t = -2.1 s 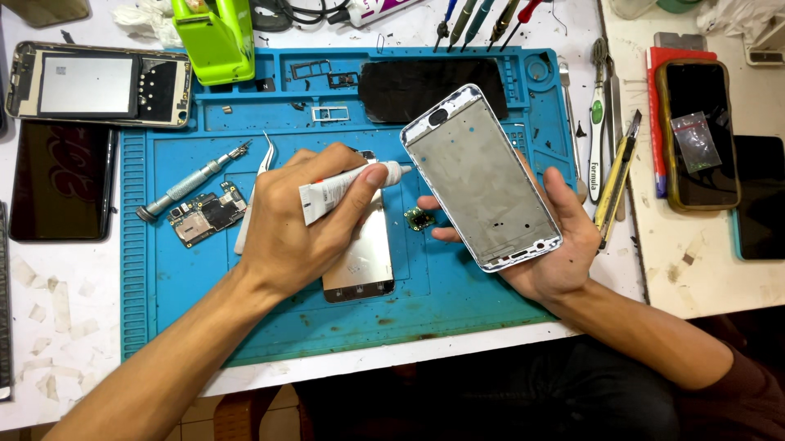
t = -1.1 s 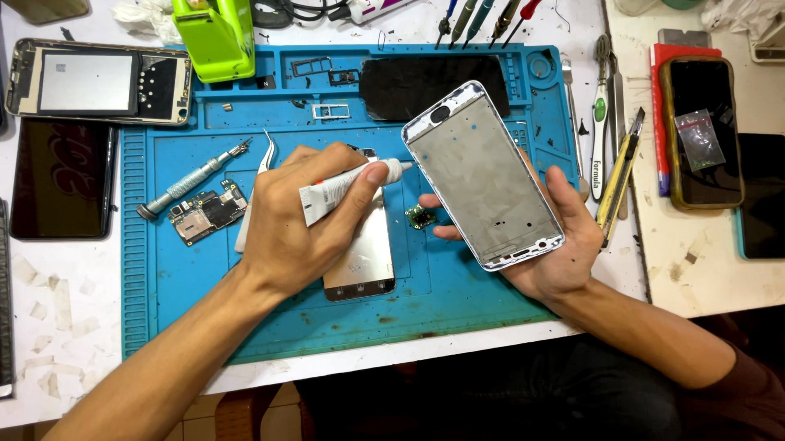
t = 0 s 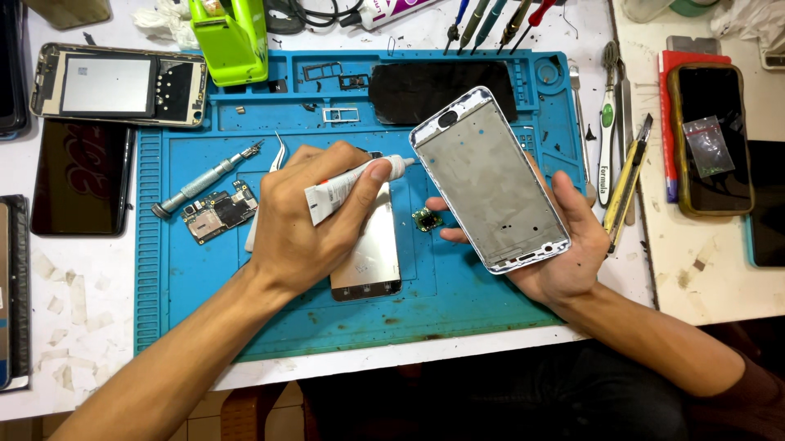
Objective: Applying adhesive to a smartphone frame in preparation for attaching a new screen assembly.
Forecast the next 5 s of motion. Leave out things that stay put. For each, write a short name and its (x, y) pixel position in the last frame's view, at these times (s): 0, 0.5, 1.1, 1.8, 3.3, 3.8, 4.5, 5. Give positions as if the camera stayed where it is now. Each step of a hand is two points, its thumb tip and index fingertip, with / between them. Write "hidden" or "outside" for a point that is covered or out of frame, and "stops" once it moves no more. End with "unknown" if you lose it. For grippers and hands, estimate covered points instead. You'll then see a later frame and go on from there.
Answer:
white glue tube: (353, 185) (351, 183) (344, 178) (345, 180) (384, 221) stops
left hand: (381, 168)/(377, 184) (379, 165)/(375, 183) (371, 159)/(367, 181) (373, 159)/(369, 180) (417, 210)/(400, 228) (418, 211)/(402, 229) (417, 207)/(395, 228) (417, 210)/(403, 223)

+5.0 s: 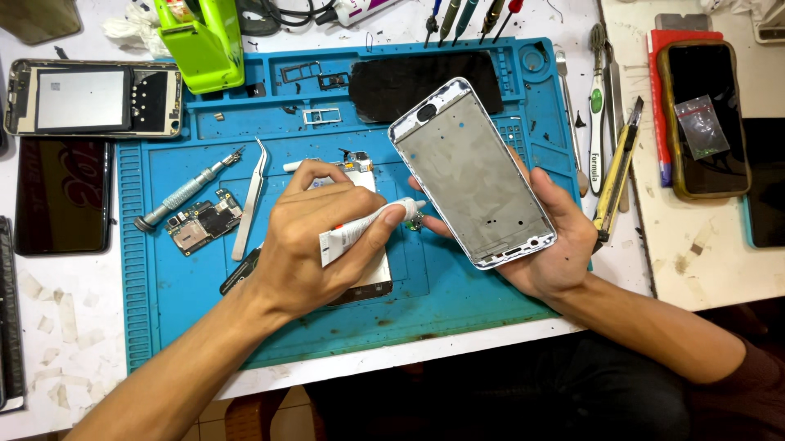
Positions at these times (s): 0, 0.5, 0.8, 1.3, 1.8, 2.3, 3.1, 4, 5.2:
white glue tube: (368, 228) (366, 226) (369, 230) (368, 228) (366, 226) (365, 226) (356, 222) (352, 217) (342, 210)
left hand: (397, 211)/(384, 225) (396, 207)/(381, 223) (398, 212)/(386, 224) (396, 210)/(383, 224) (395, 208)/(379, 224) (394, 206)/(381, 223) (383, 199)/(370, 221) (381, 195)/(368, 217) (371, 185)/(365, 205)

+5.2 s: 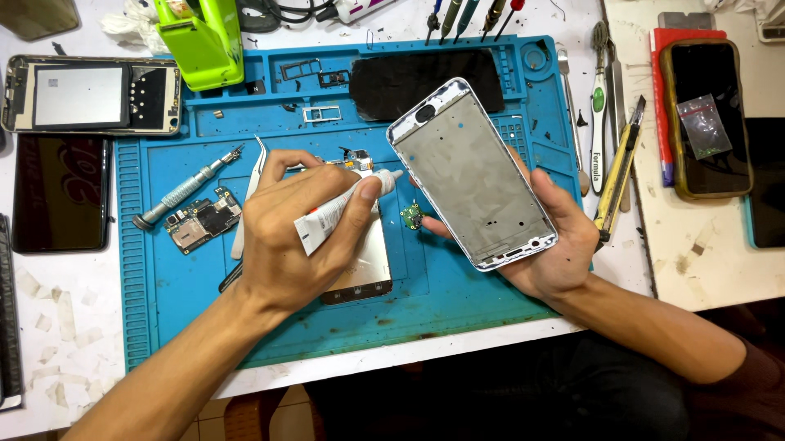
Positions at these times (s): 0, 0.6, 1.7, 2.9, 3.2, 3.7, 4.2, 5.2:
white glue tube: (343, 208) (334, 200) (414, 280) (418, 281) (414, 279) (415, 278) (413, 277) (406, 272)
left hand: (372, 184)/(366, 203) (362, 175)/(360, 194) (448, 277)/(434, 280) (450, 278)/(428, 281) (449, 272)/(425, 280) (449, 275)/(428, 278) (448, 270)/(426, 276) (443, 263)/(417, 271)
right hand: (537, 172)/(479, 139) (538, 171)/(478, 136) (521, 169)/(477, 149) (514, 171)/(478, 158) (517, 169)/(471, 155) (515, 174)/(457, 145) (524, 173)/(465, 140) (528, 170)/(464, 130)

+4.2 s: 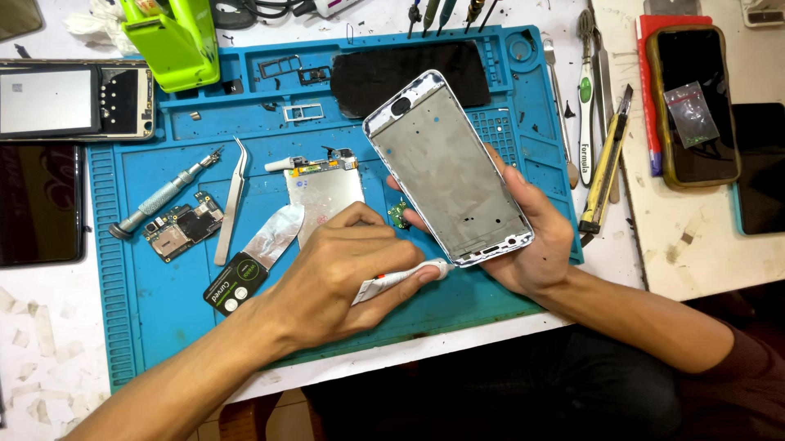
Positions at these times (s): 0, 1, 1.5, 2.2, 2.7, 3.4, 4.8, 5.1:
white glue tube: (400, 279) (393, 274) (394, 274) (393, 272) (394, 275) (394, 277) (388, 269) (384, 267)
left hand: (435, 272)/(413, 278) (430, 265)/(404, 274) (429, 266)/(408, 273) (429, 261)/(407, 272) (430, 263)/(402, 275) (430, 263)/(402, 275) (423, 254)/(392, 269) (417, 252)/(396, 262)

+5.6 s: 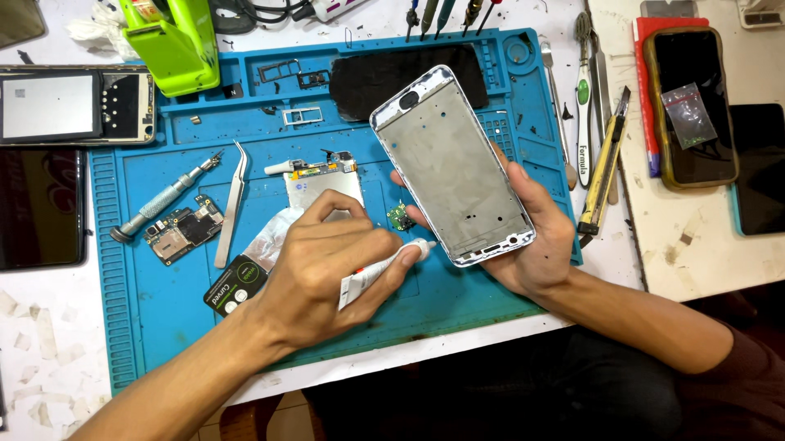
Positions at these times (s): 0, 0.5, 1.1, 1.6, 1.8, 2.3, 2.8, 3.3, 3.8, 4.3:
white glue tube: (383, 269) (382, 269) (377, 263) (375, 260) (374, 261) (372, 259) (366, 253) stops
left hand: (416, 253)/(389, 268) (415, 251)/(387, 267) (409, 244)/(390, 258) (406, 240)/(386, 258) (406, 240)/(386, 258) (404, 235)/(384, 256) (397, 227)/(379, 252) stops

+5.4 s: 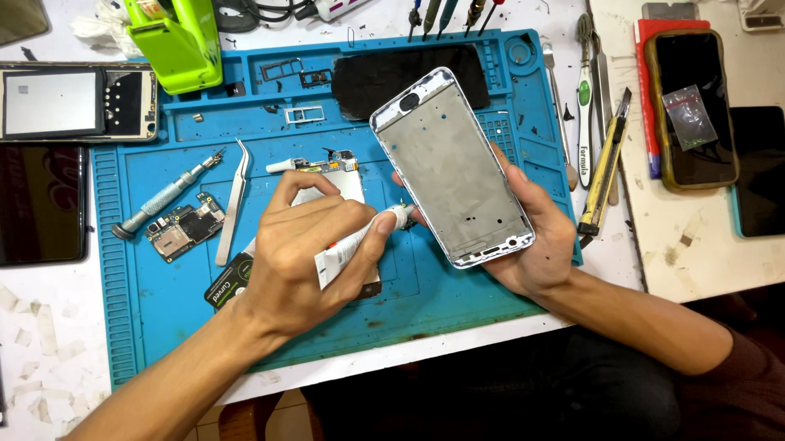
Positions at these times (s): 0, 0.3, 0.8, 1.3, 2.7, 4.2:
white smartphone frame: (453, 168) (452, 168) (453, 167) (453, 167) (433, 178) (401, 210)
white glue tube: (358, 243) (353, 238) (352, 237) (361, 261) (408, 291) (420, 297)
left hand: (390, 217)/(372, 239) (384, 212)/(367, 236) (384, 212)/(367, 235) (399, 234)/(377, 253) (443, 285)/(410, 287) (452, 293)/(426, 290)
right hand: (509, 167)/(449, 127) (511, 167)/(448, 127) (510, 166)/(451, 127) (515, 168)/(451, 131) (487, 175)/(431, 148) (448, 207)/(409, 198)

